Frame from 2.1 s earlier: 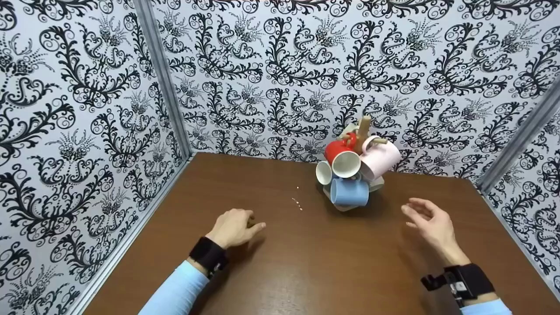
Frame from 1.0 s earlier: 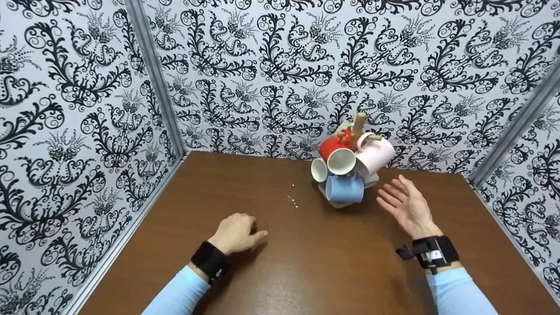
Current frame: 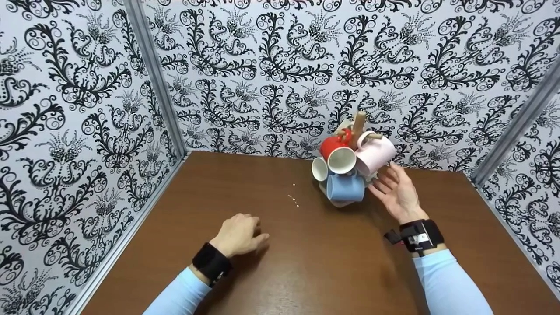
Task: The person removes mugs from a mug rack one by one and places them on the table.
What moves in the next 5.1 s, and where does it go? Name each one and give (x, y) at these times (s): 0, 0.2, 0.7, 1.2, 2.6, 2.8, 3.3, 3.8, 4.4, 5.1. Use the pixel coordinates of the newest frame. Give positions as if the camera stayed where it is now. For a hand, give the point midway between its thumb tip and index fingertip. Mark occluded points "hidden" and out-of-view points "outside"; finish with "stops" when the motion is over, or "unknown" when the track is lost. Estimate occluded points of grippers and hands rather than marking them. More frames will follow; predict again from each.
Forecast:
pink mug: (375, 156) (375, 156) (376, 155) (375, 156) (376, 156) (376, 156) (376, 156) (378, 157) (382, 157) (387, 157)
right hand: (391, 168) (390, 167) (384, 160) (380, 153) (381, 144) (381, 142) (381, 141) (385, 143) (393, 142) (397, 142)

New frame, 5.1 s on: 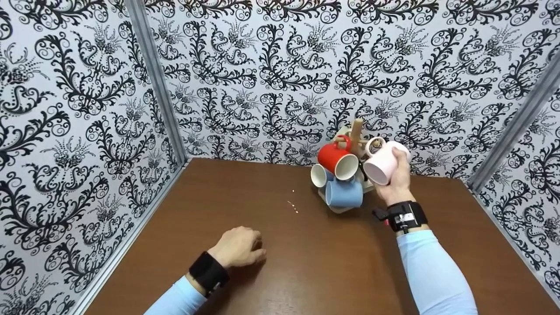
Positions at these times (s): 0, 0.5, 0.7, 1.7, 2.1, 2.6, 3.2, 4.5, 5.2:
pink mug: (384, 163) (387, 164) (387, 164) (379, 170) (374, 173) (365, 177) (355, 186) (332, 208) (319, 218)
left hand: (262, 251) (262, 252) (264, 251) (268, 245) (271, 241) (272, 236) (273, 227) (283, 229) (284, 230)
right hand: (394, 149) (395, 150) (396, 151) (384, 157) (378, 163) (367, 168) (357, 177) (328, 202) (314, 213)

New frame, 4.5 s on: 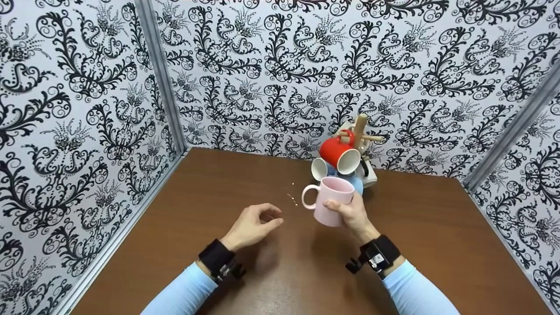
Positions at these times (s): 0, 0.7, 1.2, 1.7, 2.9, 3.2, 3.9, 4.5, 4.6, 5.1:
pink mug: (333, 201) (320, 211) (316, 216) (311, 220) (305, 228) (306, 229) (304, 228) (296, 222) (293, 221) (288, 218)
left hand: (284, 221) (285, 221) (289, 223) (292, 225) (284, 232) (285, 233) (284, 233) (277, 230) (275, 230) (270, 228)
right hand: (329, 195) (315, 206) (310, 209) (305, 215) (299, 225) (301, 225) (306, 225) (318, 226) (320, 225) (323, 224)

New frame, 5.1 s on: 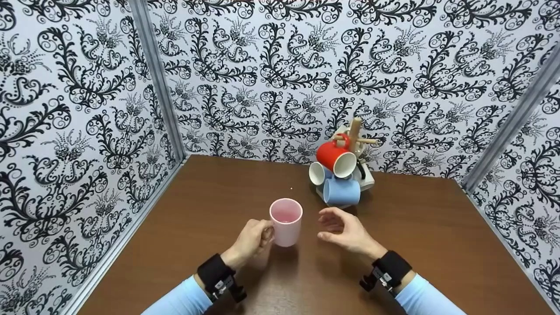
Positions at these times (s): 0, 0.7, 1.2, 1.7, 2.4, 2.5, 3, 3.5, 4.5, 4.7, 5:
pink mug: (286, 222) (275, 218) (265, 214) (255, 209) (235, 204) (233, 204) (217, 203) (208, 206) (187, 217) (185, 217) (183, 219)
left hand: (268, 233) (259, 231) (253, 229) (244, 224) (224, 220) (221, 219) (204, 219) (195, 222) (172, 230) stops
right hand: (321, 227) (329, 230) (334, 233) (337, 234) (341, 233) (342, 233) (346, 232) stops

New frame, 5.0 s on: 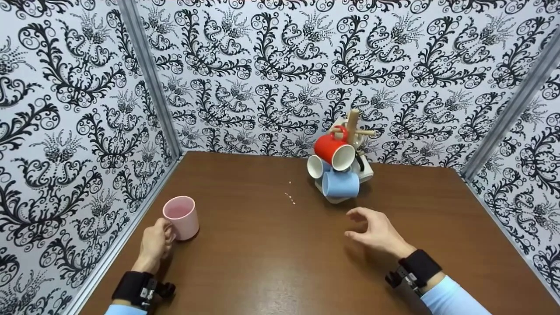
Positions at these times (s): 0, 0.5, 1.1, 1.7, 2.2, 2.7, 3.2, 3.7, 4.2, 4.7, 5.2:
left hand: (168, 232) (170, 232) (174, 232) (174, 229) (174, 231) (173, 230) (172, 225) (175, 225) (198, 234) (207, 243) (205, 248)
right hand: (348, 227) (347, 227) (346, 227) (349, 225) (349, 221) (362, 212) (376, 178) (376, 169) (377, 162) (363, 160) (363, 164)

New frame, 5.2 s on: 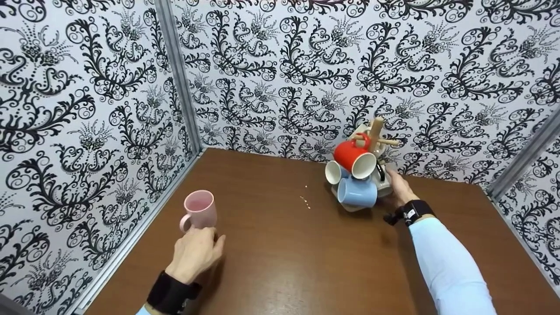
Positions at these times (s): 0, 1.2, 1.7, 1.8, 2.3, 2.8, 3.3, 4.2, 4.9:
white mug with black handle: (383, 179) (385, 183) (385, 183) (385, 183) (386, 182) (387, 182) (390, 181) (395, 178) (398, 179)
left hand: (220, 244) (237, 251) (241, 255) (242, 256) (245, 260) (247, 262) (248, 262) (252, 259) (259, 257)
right hand: (383, 173) (382, 176) (382, 175) (382, 176) (382, 176) (382, 174) (384, 173) (393, 169) (399, 171)

